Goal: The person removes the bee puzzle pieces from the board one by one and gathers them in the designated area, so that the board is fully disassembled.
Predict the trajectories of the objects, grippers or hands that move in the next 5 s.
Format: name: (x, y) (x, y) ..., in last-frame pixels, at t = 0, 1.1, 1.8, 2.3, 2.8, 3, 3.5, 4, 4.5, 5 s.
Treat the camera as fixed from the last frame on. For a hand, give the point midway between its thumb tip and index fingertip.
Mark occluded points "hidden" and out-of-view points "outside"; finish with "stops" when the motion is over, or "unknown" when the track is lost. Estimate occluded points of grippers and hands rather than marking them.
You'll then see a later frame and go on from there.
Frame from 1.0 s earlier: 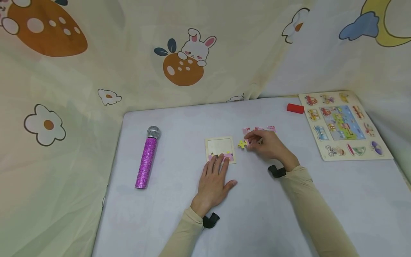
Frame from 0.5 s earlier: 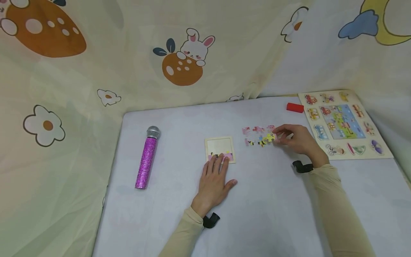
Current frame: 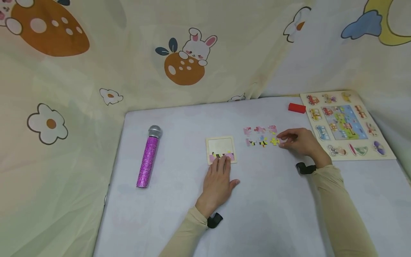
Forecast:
pink corner puzzle piece with bee stripes: (213, 157) (213, 157) (213, 157) (213, 157) (213, 156) (213, 157) (233, 142) (249, 145) (256, 152) (255, 154)
right hand: (281, 142) (226, 147) (214, 156) (215, 157) (214, 157) (214, 155) (235, 138) (253, 144) (260, 154) (259, 156)

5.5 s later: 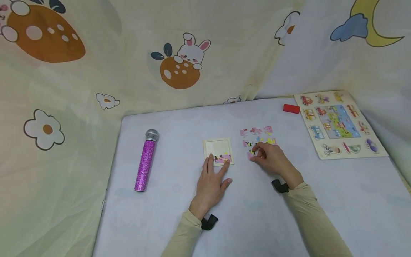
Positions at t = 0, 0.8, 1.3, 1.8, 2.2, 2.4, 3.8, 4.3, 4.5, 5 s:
pink edge puzzle piece with black markings: (218, 158) (218, 158) (218, 158) (218, 158) (218, 159) (218, 159) (230, 146) (242, 148) (247, 147) (264, 151)
right hand: (254, 157) (244, 149) (222, 156) (220, 160) (221, 160) (220, 160) (232, 147) (246, 148) (249, 149) (266, 151)

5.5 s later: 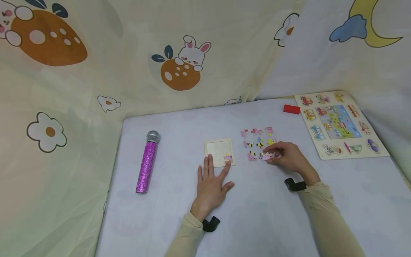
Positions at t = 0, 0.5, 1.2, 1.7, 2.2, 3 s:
right hand: (269, 157) (269, 157) (270, 154) (249, 153) (228, 159) (228, 159)

